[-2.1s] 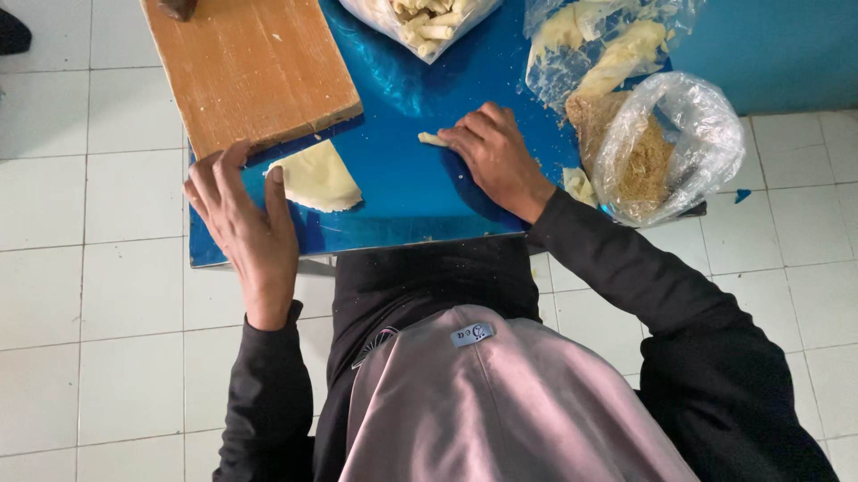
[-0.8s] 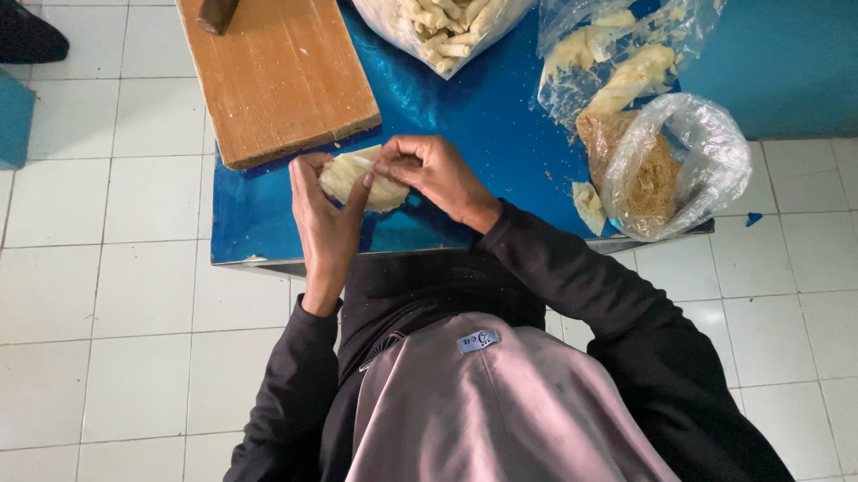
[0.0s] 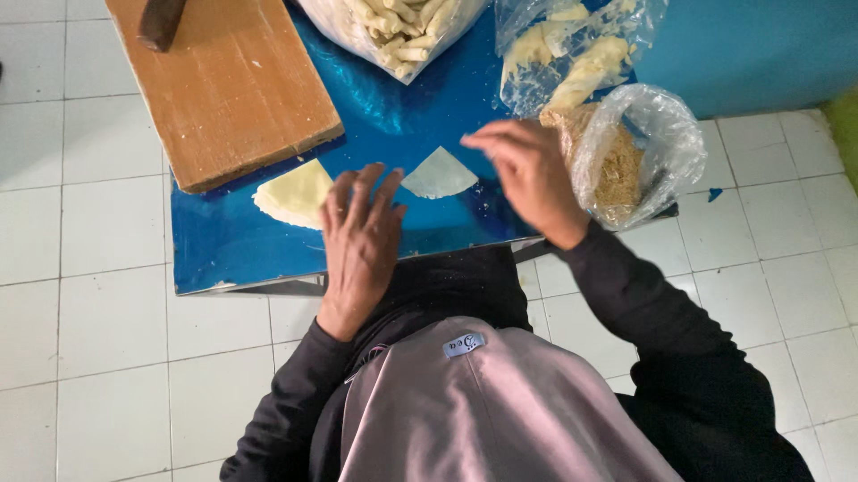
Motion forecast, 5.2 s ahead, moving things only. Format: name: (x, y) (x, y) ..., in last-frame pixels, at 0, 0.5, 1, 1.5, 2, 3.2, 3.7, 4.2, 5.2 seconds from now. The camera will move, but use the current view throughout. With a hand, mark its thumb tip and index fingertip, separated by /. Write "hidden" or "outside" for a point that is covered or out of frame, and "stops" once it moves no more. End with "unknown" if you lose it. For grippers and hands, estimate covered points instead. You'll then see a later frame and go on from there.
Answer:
left hand: (399, 209)/(394, 171) (436, 218)/(430, 188) (442, 224)/(436, 190) (443, 225)/(437, 190) (443, 224)/(436, 190) (415, 187)/(415, 178) (420, 185)/(414, 163) (437, 202)/(430, 166) (432, 196)/(433, 168)
right hand: (494, 148)/(469, 142) (542, 58)/(516, 70) (495, 166)/(449, 162) (487, 155)/(453, 138) (484, 163)/(453, 144) (606, 163)/(609, 160) (469, 167)/(467, 164) (488, 203)/(453, 177) (475, 196)/(459, 172)

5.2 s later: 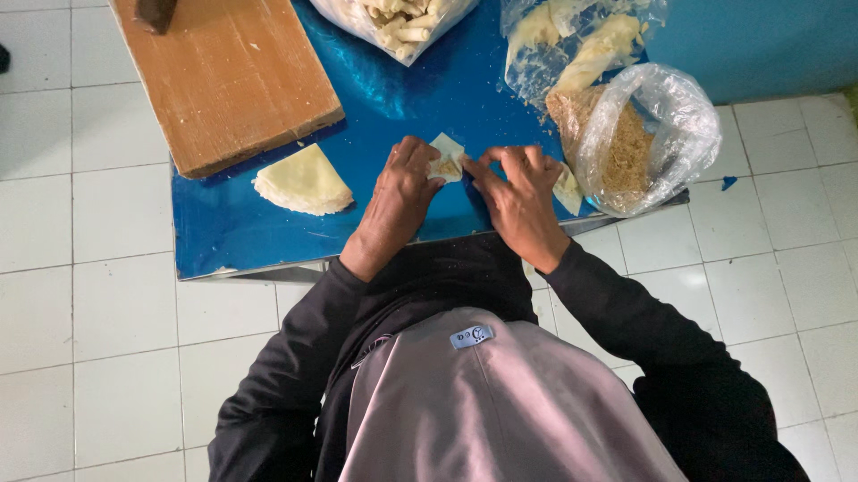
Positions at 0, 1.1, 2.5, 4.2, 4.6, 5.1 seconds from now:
left hand: (436, 184)/(437, 155) (438, 160)/(437, 157) (435, 153)/(432, 142) (286, 191)/(269, 172) (288, 186)/(270, 179) (285, 185)/(273, 178)
right hand: (480, 184)/(463, 159) (456, 165)/(444, 159) (449, 155)/(454, 149) outside (353, 101)/(323, 69) (405, 93)/(368, 56)

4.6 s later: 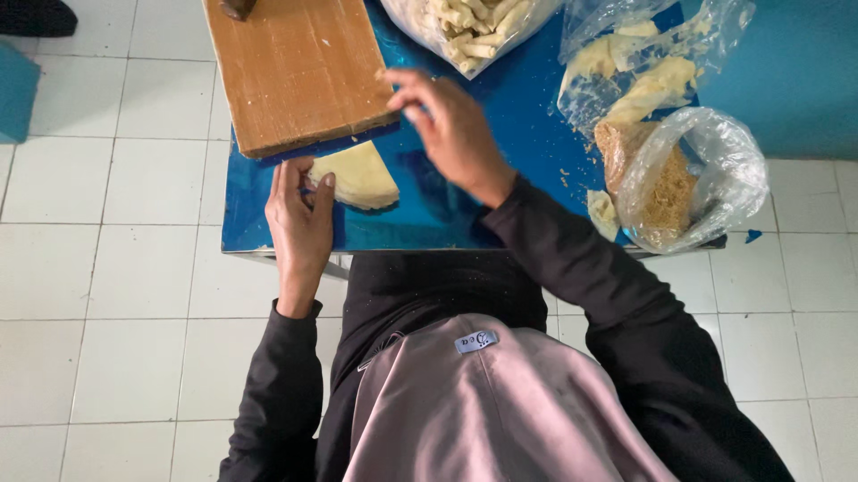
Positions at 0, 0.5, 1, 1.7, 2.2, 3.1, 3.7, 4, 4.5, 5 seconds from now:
stack of triangular pastry wrappers: (357, 177) (359, 179) (359, 177) (371, 183) (375, 180) (371, 173) stops
thin pastry wrapper: hidden hidden hidden (371, 160) (391, 143) (488, 168) stops
left hand: (330, 178)/(314, 169) (327, 177)/(316, 168) (330, 183)/(326, 162) (355, 176)/(337, 162) (357, 172)/(337, 161) (480, 213)/(482, 171) (485, 218)/(481, 181) stops
right hand: (406, 105)/(383, 71) (454, 104)/(425, 65) (391, 100)/(395, 79) (385, 151)/(380, 102) (412, 142)/(409, 99) (605, 89)/(578, 87) (600, 91)/(569, 91) (600, 92)/(570, 97) (522, 171)/(488, 160) (513, 173)/(483, 150)

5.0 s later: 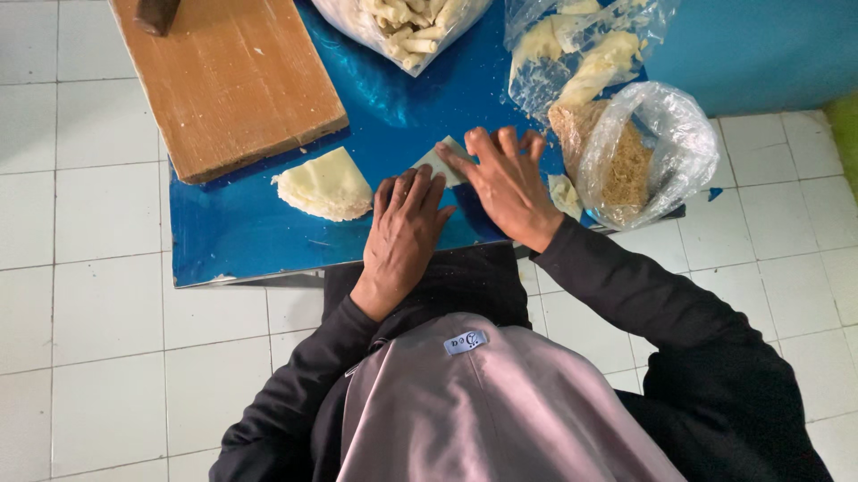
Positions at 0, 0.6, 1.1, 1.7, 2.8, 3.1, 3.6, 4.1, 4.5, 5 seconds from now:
left hand: (451, 212)/(442, 177) (443, 199)/(434, 166) (416, 173)/(405, 165) (425, 168)/(423, 156) (438, 185)/(441, 149) (441, 188)/(441, 154) (435, 176)/(442, 160) (432, 160)/(435, 157) (435, 163)/(436, 160) (444, 182)/(443, 164)
right hand: (477, 165)/(443, 145) (611, 137)/(583, 143) (624, 171)/(623, 173) (595, 164)/(597, 157) (502, 182)/(480, 175) (496, 167)/(466, 164) (498, 198)/(491, 191) (504, 198)/(480, 175) (472, 188)/(463, 166) (466, 165)/(470, 163)

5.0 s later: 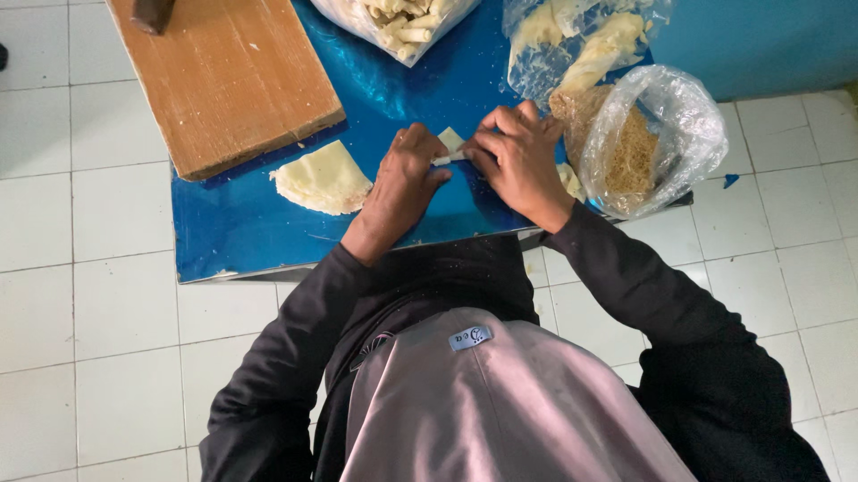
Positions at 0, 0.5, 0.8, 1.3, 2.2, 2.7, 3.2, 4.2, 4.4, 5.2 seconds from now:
thin pastry wrapper: (449, 151) (452, 151) (453, 151) (454, 148) (452, 134) (443, 129) hidden hidden hidden hidden
thin pastry wrapper: hidden hidden hidden hidden hidden hidden hidden (315, 174) (326, 163) (426, 138)
left hand: (444, 173)/(443, 154) (445, 150)/(445, 149) (450, 151)/(442, 150) (444, 144)/(441, 142) (436, 135)/(441, 126) (359, 142)/(366, 120) (298, 183)/(289, 163) (315, 166)/(293, 166) (322, 167)/(293, 162) (359, 179)/(349, 152)
right hand: (467, 155)/(471, 153) (462, 155)/(457, 150) (453, 164)/(459, 154) (459, 156)/(461, 147) (473, 140)/(458, 129) (454, 134)/(442, 122) (383, 30)/(401, 30) (326, 170)/(330, 157) (339, 151)/(341, 154) (454, 145)/(444, 134)

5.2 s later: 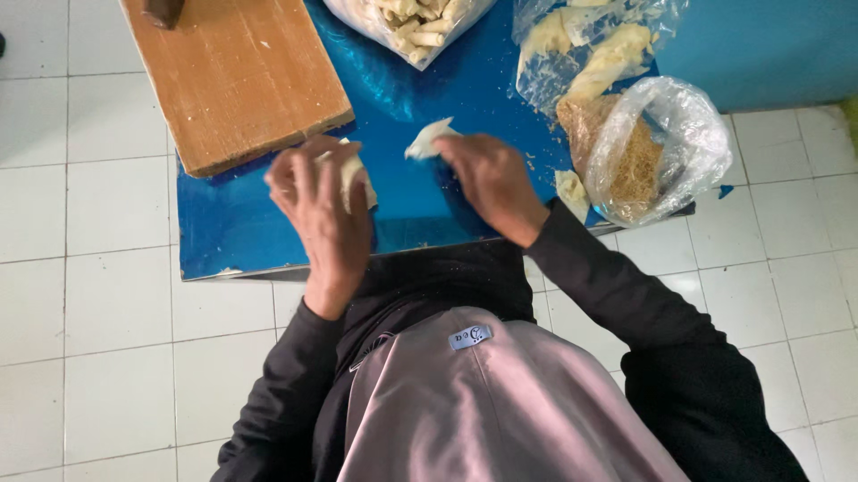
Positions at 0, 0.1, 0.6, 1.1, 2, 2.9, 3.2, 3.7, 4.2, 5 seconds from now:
thin pastry wrapper: (430, 139) (437, 143) (442, 146) (444, 152) (439, 153) (444, 151) stops
left hand: (363, 177)/(355, 150) (405, 184)/(404, 151) (457, 193)/(453, 166) (454, 197)/(450, 165) (433, 183)/(411, 165) (397, 163)/(396, 151) (397, 167)/(401, 153) (399, 165)/(404, 149) (417, 158)/(423, 134) (427, 176)/(434, 157)
right hand: (457, 146)/(448, 136) (453, 165)/(437, 145) (568, 54)/(554, 57) (578, 60)/(545, 70) (468, 148)/(430, 134) (637, 169)/(627, 163) (617, 191)/(619, 183) (603, 150)/(608, 148) (442, 158)/(439, 154) (495, 177)/(473, 160)

